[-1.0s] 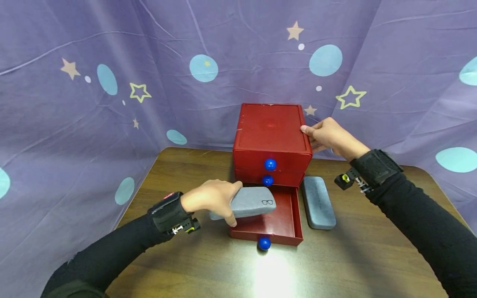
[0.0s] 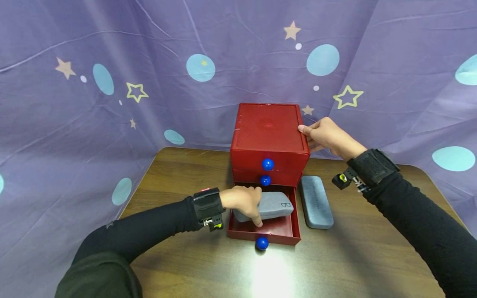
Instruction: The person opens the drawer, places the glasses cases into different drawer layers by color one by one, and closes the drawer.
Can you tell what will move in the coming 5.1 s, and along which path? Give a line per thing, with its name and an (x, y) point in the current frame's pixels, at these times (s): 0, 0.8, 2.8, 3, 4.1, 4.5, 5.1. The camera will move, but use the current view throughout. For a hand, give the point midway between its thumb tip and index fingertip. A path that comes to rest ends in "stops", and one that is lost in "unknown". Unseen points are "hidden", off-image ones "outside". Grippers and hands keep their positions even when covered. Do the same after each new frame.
gray glasses case with glasses logo: (265, 206) (265, 202) hidden hidden (268, 194) stops

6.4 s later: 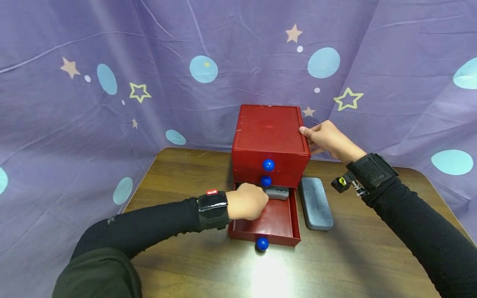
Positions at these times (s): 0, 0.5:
left hand: (262, 209) (285, 188)

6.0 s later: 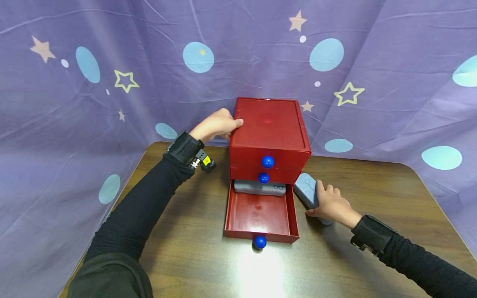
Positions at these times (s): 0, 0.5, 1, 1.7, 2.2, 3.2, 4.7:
light blue glasses case: (314, 198) (318, 196) (320, 195) (327, 197) (330, 199) (296, 189) (257, 201)
right hand: (319, 199) (322, 196) (327, 199) (334, 200) (333, 203) (297, 195) (259, 204)

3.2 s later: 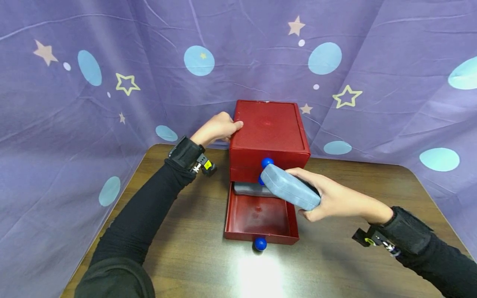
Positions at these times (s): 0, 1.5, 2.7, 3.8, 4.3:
light blue glasses case: (295, 190) (257, 202) (259, 207) stops
right hand: (296, 196) (259, 206) (262, 210) (261, 216) (260, 217)

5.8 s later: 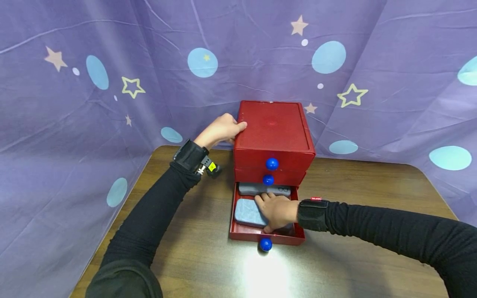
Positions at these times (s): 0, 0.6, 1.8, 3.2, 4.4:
red drawer with blue knob: (264, 228) (264, 228) (264, 228) (266, 228) (266, 216)
right hand: (266, 220) (265, 216) (258, 239) (272, 266) (264, 240)

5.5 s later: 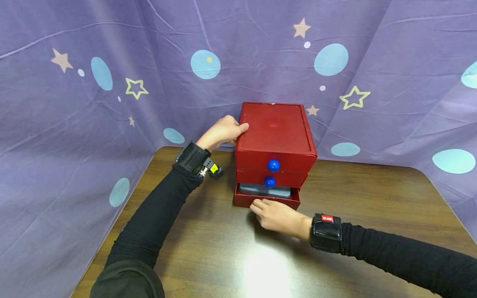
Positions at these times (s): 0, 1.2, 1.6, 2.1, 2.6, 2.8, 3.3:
red drawer with blue knob: (267, 197) (267, 188) stops
right hand: (265, 213) (265, 200) stops

